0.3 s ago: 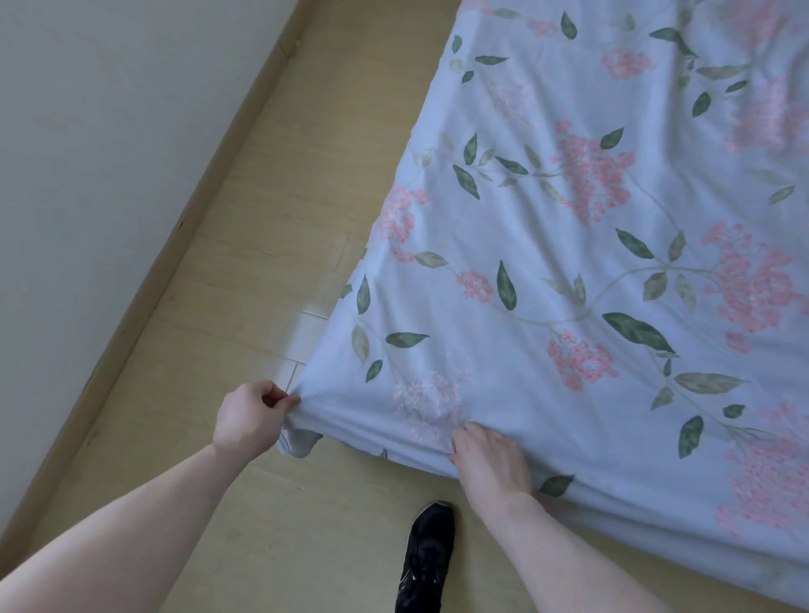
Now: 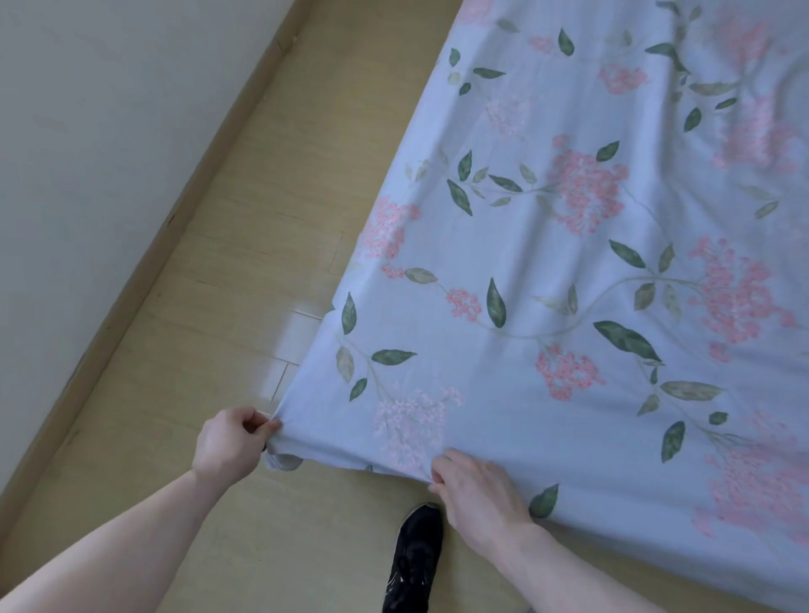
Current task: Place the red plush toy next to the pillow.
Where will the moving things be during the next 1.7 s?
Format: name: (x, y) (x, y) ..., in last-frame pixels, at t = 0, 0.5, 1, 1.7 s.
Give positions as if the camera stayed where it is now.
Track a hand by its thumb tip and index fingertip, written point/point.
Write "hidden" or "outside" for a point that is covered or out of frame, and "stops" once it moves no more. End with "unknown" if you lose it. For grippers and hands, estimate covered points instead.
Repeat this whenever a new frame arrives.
light blue floral bed sheet: (642, 277) (651, 275) (648, 281) (665, 273)
left hand: (273, 422)/(268, 435) (394, 329)/(357, 293) (369, 384)/(316, 380) (446, 388)/(394, 345)
right hand: (431, 476)/(439, 481) (532, 410)/(569, 368) (549, 516)/(600, 457) (668, 517)/(731, 470)

